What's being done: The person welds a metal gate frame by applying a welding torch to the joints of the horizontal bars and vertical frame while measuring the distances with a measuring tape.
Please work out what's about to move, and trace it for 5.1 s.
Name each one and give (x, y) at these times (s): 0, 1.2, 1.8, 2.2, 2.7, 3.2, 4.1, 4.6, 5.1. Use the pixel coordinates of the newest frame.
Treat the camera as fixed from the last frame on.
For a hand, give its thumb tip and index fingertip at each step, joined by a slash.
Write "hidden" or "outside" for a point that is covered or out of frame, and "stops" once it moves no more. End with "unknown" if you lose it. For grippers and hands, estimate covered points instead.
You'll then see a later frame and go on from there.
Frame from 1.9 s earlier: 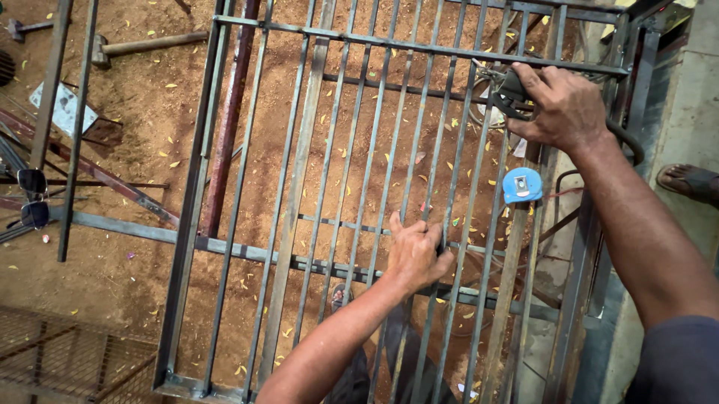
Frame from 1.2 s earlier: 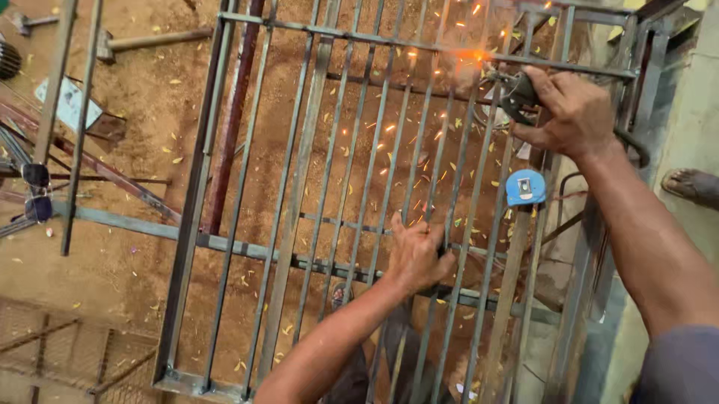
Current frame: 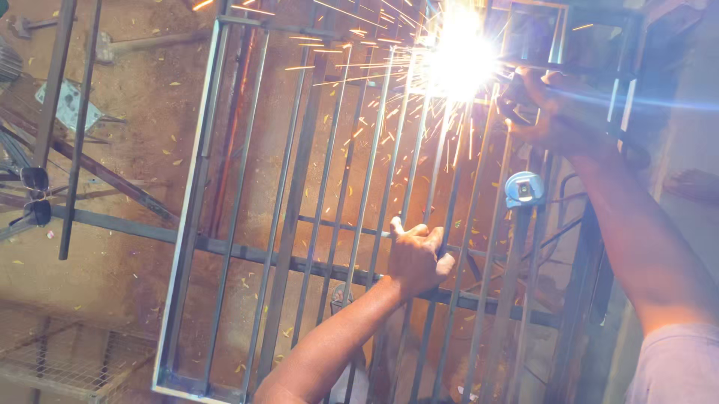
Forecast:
black welding electrode holder: (517, 94) (636, 135) (602, 297) (578, 305) (600, 331) stops
blue tape measure: (524, 190) (524, 190) (524, 190) (524, 190) (524, 190) (496, 187) outside hidden hidden
small dark metal spacer: (440, 246) (435, 243) (424, 248) (422, 250) (416, 252) (409, 254) (480, 309) (488, 294) (484, 272)
left hand: (447, 255)/(437, 249) (445, 254)/(437, 230) (436, 257)/(427, 238) (434, 259)/(424, 241) (426, 259)/(419, 237) (418, 267)/(411, 239) (494, 325)/(489, 300) (500, 307)/(481, 286) (493, 284)/(480, 268)
right hand: (509, 130)/(525, 75) (601, 159)/(663, 111) (565, 288)/(592, 292) (547, 296)/(588, 299) (509, 298)/(546, 290) (474, 193)/(513, 167) outside (464, 373)/(477, 364) (457, 368)/(470, 363)

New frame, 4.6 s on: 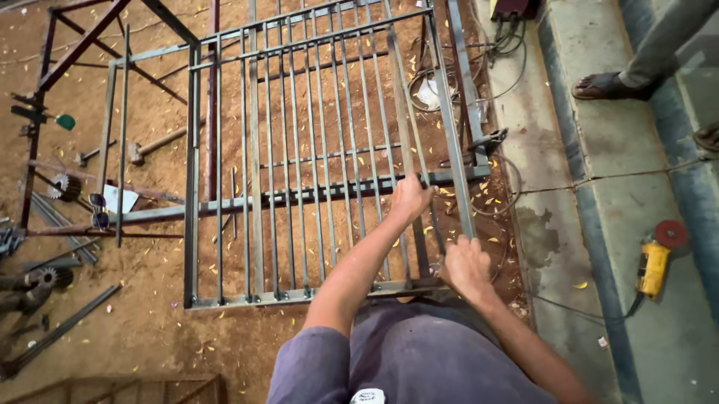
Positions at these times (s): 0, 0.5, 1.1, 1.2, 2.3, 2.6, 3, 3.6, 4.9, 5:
blue tape measure: hidden hidden hidden hidden hidden hidden (537, 314) (517, 339) outside outside
small dark metal spacer: (424, 184) (425, 181) (428, 179) (429, 180) (412, 171) (398, 179) (423, 174) (424, 174) (421, 181) (420, 181)
left hand: (436, 188)/(418, 183) (436, 187)/(422, 181) (438, 187)/(427, 185) (438, 187)/(426, 184) (415, 175)/(412, 171) (409, 180)/(395, 178) (433, 182)/(422, 173) (435, 182)/(422, 175) (435, 196)/(421, 180) (436, 198)/(418, 177)
right hand: (438, 260)/(448, 250) (433, 261)/(445, 255) (433, 259)/(444, 251) (433, 259)/(444, 249) (445, 244)/(448, 238) (445, 246)/(455, 243) (516, 303)/(522, 300) (511, 316)/(507, 319) outside outside

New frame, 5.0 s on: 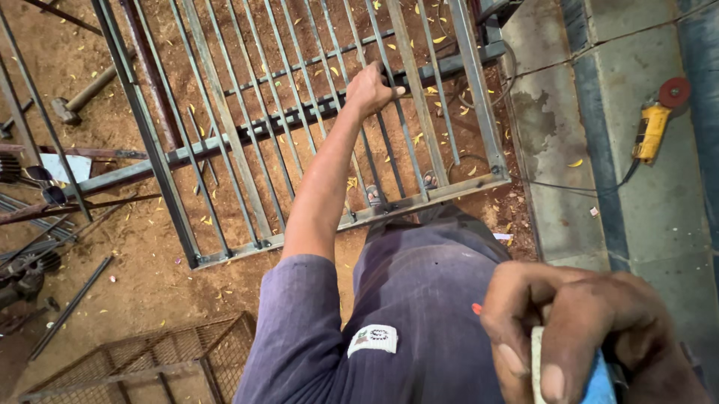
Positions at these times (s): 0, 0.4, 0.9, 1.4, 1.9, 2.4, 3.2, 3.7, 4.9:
blue tape measure: (575, 373) (572, 373) (551, 244) (517, 157) (515, 156) (507, 155) stops
small dark metal spacer: (384, 76) (388, 77) (385, 80) (391, 79) (392, 81) (395, 81) (394, 83) (395, 89) (396, 90)
right hand: (616, 380)/(554, 381) outside/(606, 401) (545, 262)/(526, 243) (502, 173)/(499, 161) (500, 170)/(496, 157) (496, 167)/(487, 154) (502, 169)/(491, 158) stops

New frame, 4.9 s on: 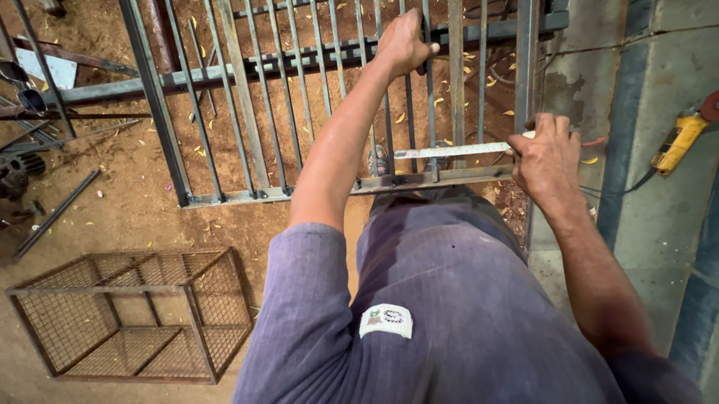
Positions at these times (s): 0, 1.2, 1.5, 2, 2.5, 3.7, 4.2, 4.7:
blue tape measure: (527, 140) (528, 143) (529, 142) (530, 141) (531, 138) (524, 135) (501, 103) (465, 57)
left hand: (438, 47)/(416, 23) (440, 52)/(419, 37) (440, 52)/(418, 35) stops
right hand: (520, 156)/(510, 144) (519, 157)/(511, 145) (523, 159)/(512, 144) (523, 156)/(513, 145) (521, 153)/(512, 140) (521, 154)/(508, 138) (487, 103)/(501, 83) (466, 58)/(477, 39)

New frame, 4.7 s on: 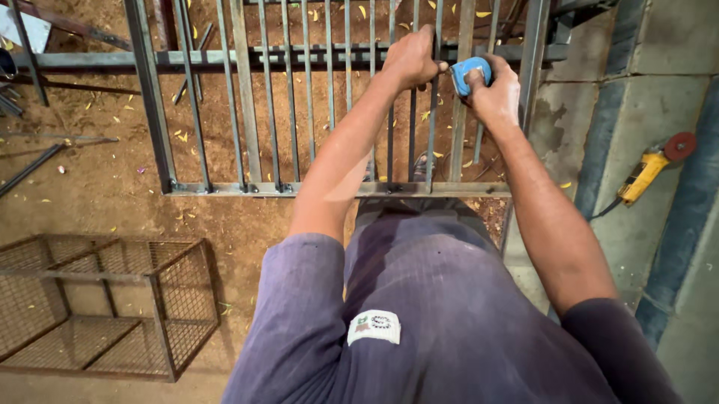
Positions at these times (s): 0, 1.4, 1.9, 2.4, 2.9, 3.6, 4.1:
black welding electrode holder: (579, 9) (579, 9) (579, 9) (579, 9) (579, 9) (579, 9) outside
blue tape measure: (471, 75) (485, 33) stops
small dark metal spacer: (431, 54) (437, 44) (439, 40) (440, 38) (440, 39) (440, 40) (438, 30)
left hand: (446, 66)/(426, 43) (451, 55)/(430, 34) (453, 55)/(434, 28) (456, 54)/(433, 36) (453, 53)/(432, 34) (452, 56)/(436, 32) (451, 47)/(432, 23)
right hand: (471, 76)/(484, 60) (427, 184)/(439, 171) (428, 183)/(439, 171) (427, 182)/(440, 169) (429, 183)/(440, 168) (449, 167)/(461, 156) (592, 2)/outside

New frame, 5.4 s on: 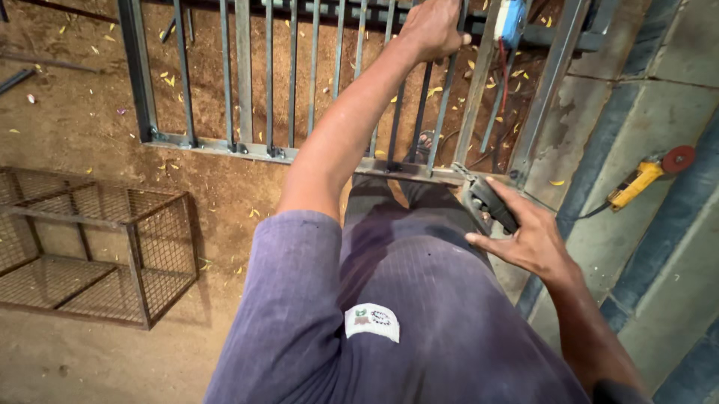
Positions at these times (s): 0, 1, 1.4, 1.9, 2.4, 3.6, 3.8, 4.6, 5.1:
black welding electrode holder: (488, 203) (470, 200) (470, 203) (468, 201) (470, 207) (488, 201) (498, 200) (582, 171) (635, 42)
small dark metal spacer: (461, 22) (461, 19) (456, 26) (456, 26) hidden hidden hidden (453, 25) (438, 15)
left hand: (470, 37)/outside (469, 34)/(452, 4) (464, 42)/(449, 9) (464, 43)/(446, 15) (470, 54)/(454, 23) (471, 53)/(458, 28) (468, 46)/(453, 16) (465, 47)/(450, 18) (453, 33)/(434, 7)
right hand: (468, 239)/(490, 174) (463, 234)/(477, 174) (463, 237)/(475, 177) (462, 238)/(475, 177) (461, 237)/(473, 179) (472, 238)/(493, 176) (479, 232)/(504, 169) (538, 188)/(586, 165) (588, 37)/(635, 34)

